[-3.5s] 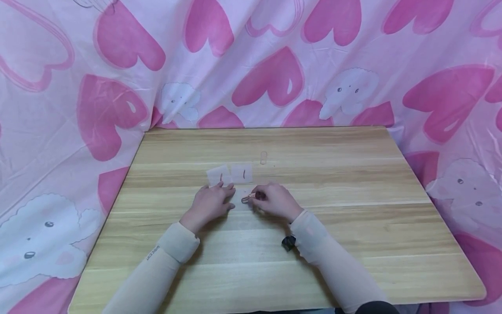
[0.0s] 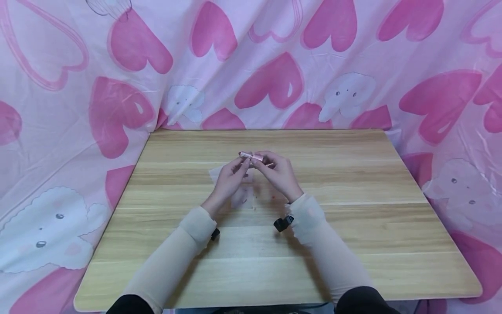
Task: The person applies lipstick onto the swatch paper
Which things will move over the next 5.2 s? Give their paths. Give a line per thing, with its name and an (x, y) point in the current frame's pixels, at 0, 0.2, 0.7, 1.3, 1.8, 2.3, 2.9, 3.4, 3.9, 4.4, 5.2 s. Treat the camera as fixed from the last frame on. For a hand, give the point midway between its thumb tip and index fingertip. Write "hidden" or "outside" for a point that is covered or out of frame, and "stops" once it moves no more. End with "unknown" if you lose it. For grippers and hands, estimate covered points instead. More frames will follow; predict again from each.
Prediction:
right hand: (253, 158) (252, 161) (251, 167) stops

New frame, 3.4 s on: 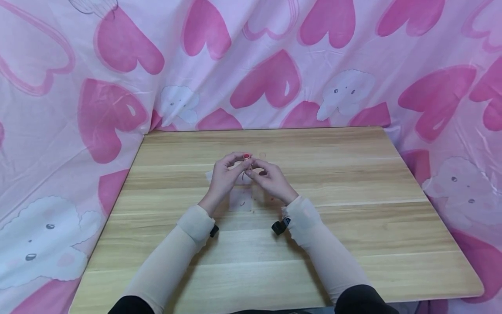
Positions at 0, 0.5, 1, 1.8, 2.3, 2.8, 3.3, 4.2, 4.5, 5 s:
rose-gold lipstick tube: (249, 163) (248, 164) (248, 164) (249, 166) (249, 165) (249, 165) (249, 166) (258, 164) stops
left hand: (251, 158) (251, 159) (252, 159) (251, 160) (251, 160) (252, 161) (252, 161) (247, 148) (257, 150) (265, 157)
right hand: (245, 168) (246, 169) (246, 169) (246, 169) (246, 169) (246, 169) (246, 169) (254, 167) stops

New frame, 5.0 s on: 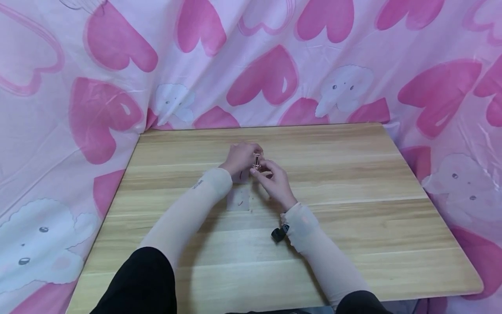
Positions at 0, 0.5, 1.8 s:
clear lipstick cap: (260, 154) (248, 132) (257, 155)
left hand: (263, 156) (255, 131) (262, 154)

